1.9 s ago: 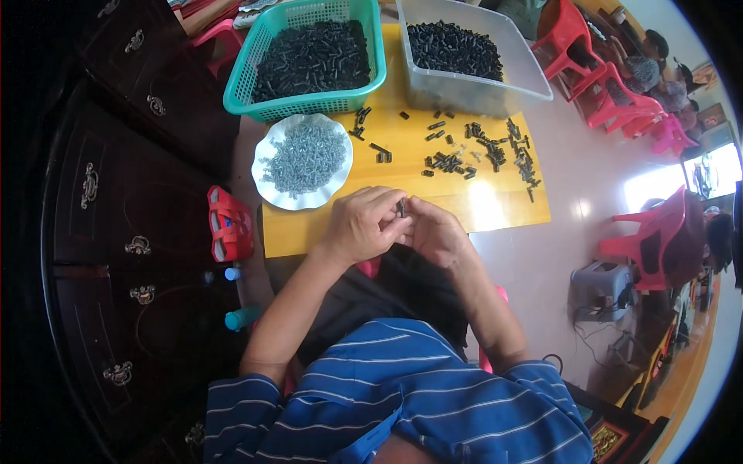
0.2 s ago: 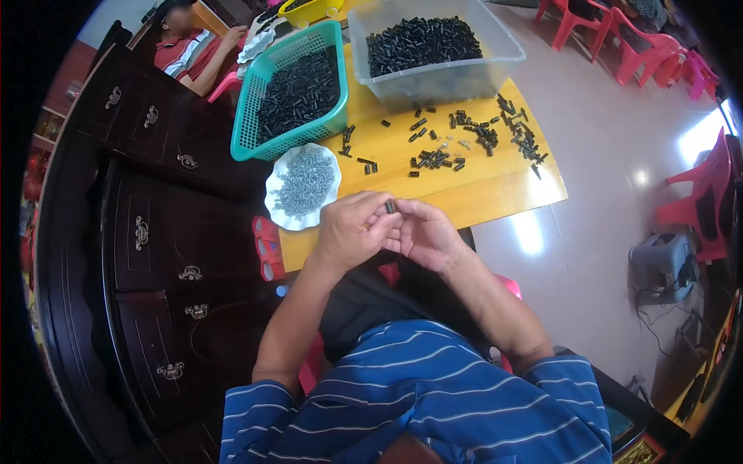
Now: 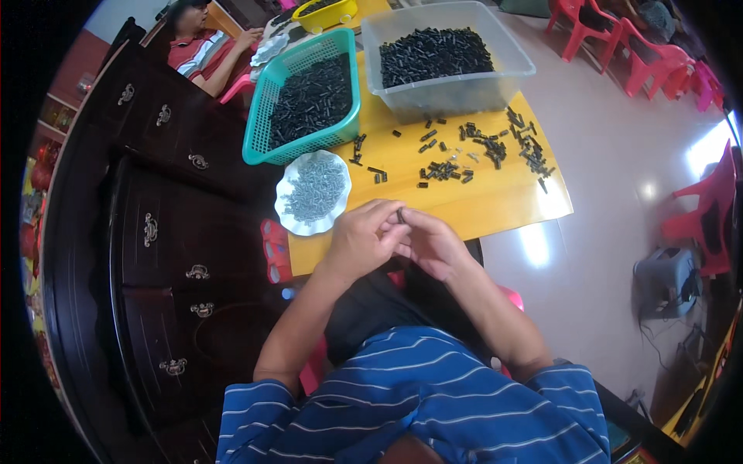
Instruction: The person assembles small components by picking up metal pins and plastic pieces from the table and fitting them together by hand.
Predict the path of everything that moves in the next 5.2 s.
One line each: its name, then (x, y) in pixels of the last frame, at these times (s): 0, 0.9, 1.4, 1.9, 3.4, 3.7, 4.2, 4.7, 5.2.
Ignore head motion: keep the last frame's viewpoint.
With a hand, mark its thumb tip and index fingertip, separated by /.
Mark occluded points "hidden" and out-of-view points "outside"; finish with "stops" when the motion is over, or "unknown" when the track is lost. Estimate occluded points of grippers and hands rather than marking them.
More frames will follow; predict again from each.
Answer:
small black plastic sleeve: (401, 216) hidden hidden (442, 194) (434, 190) (425, 193) (414, 205) stops
left hand: (403, 224)/(401, 201) (403, 178)/(406, 168) (415, 183)/(415, 178) (437, 173)/(440, 165) (422, 177)/(423, 172) (415, 185)/(417, 175) (409, 185)/(410, 173) (407, 196)/(410, 180) (411, 199)/(415, 178)
right hand: (409, 206)/(389, 210) (420, 203)/(413, 200) (445, 190)/(437, 188) (446, 183)/(440, 184) (441, 187)/(437, 182) (433, 191)/(432, 184) (420, 201)/(415, 190) (428, 193)/(423, 192) (427, 195)/(423, 195)

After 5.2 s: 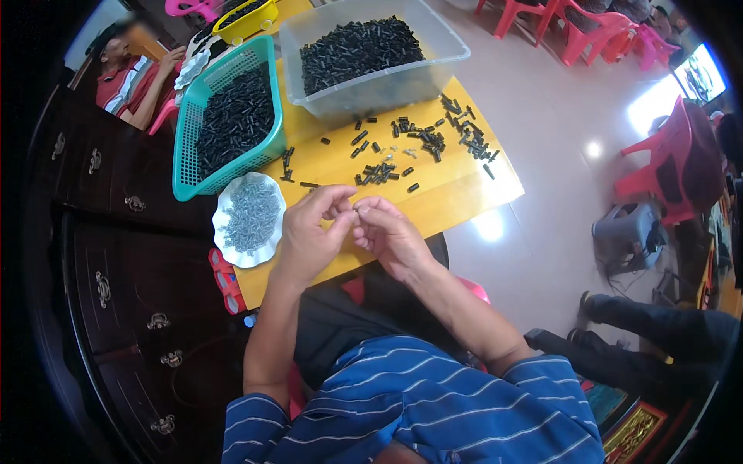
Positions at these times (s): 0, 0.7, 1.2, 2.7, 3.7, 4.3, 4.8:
small black plastic sleeve: (356, 211) (368, 201) (366, 204) (355, 272) (345, 269) stops
left hand: (349, 211)/(349, 188) (361, 195)/(364, 191) (341, 183)/(345, 174) (368, 193)/(370, 186) (372, 184)/(374, 175) (380, 183)/(378, 175) (375, 177)/(371, 173)
right hand: (365, 204)/(362, 204) (379, 195)/(373, 196) (385, 190)/(375, 198) (362, 260)/(348, 265) (357, 257)/(343, 259) (353, 255)/(342, 256) (351, 254)/(341, 256)

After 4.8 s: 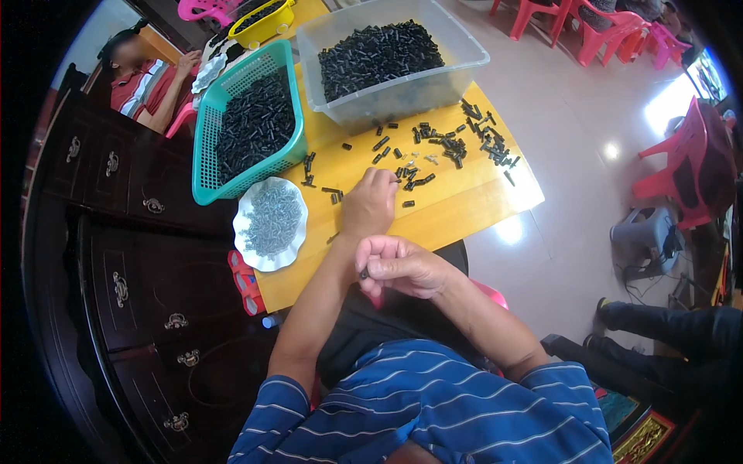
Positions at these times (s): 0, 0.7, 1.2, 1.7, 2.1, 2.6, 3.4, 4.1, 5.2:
small black plastic sleeve: (365, 274) (360, 238) (357, 244) (359, 244) (359, 245) (361, 238) (351, 251) (333, 264) hidden
thin black pin: hidden (348, 235) (351, 244) hidden hidden hidden hidden (333, 241) (333, 241)
left hand: (395, 183)/(392, 179) (338, 236)/(339, 229) (341, 245)/(340, 240) (347, 243)/(344, 237) (348, 240)/(347, 216) (359, 242)/(360, 214) (360, 256)/(351, 238) (336, 268)/(331, 249) (276, 289)/(270, 284)
right hand: (373, 262)/(363, 263) (366, 237)/(363, 231) (363, 246)/(362, 235) (364, 247)/(365, 239) (362, 243)/(357, 237) (371, 231)/(361, 234) (364, 238)/(347, 245) (345, 257)/(334, 264) (350, 272)/(347, 267)

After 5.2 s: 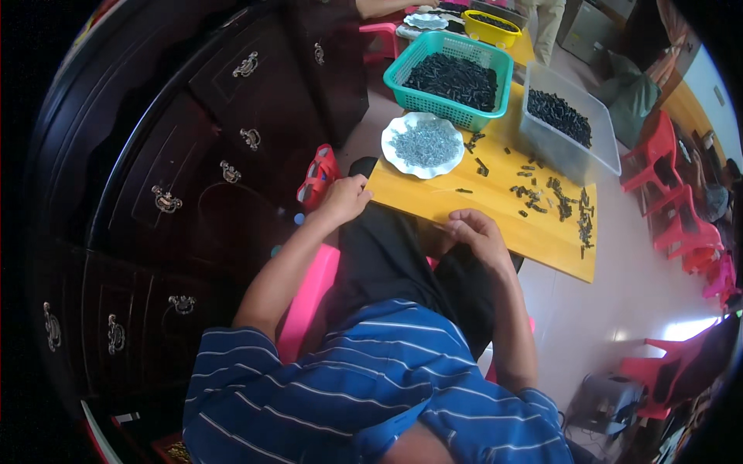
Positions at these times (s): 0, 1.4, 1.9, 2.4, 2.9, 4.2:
left hand: (369, 190)/(365, 183) (360, 185)/(360, 181) (366, 170)/(370, 151) (494, 178)/(500, 172) (510, 192)/(517, 189) (524, 186)/(526, 183)
right hand: (456, 220)/(452, 216) (482, 192)/(474, 190) (476, 198)/(470, 195) (478, 204)/(473, 200) (506, 200)/(505, 197) (511, 201)/(502, 203)

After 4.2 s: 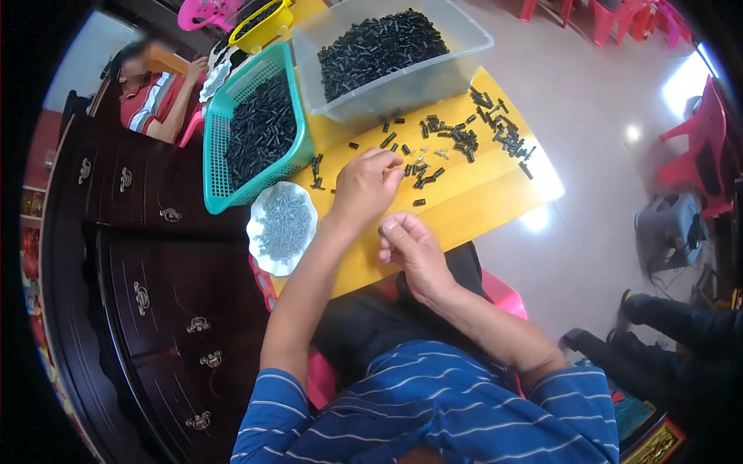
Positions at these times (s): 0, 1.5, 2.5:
left hand: (399, 168)/(399, 161) (364, 234)/(359, 229) (361, 234)/(360, 228)
right hand: (388, 217)/(383, 224) (384, 223)/(380, 227) (381, 231)/(377, 232)

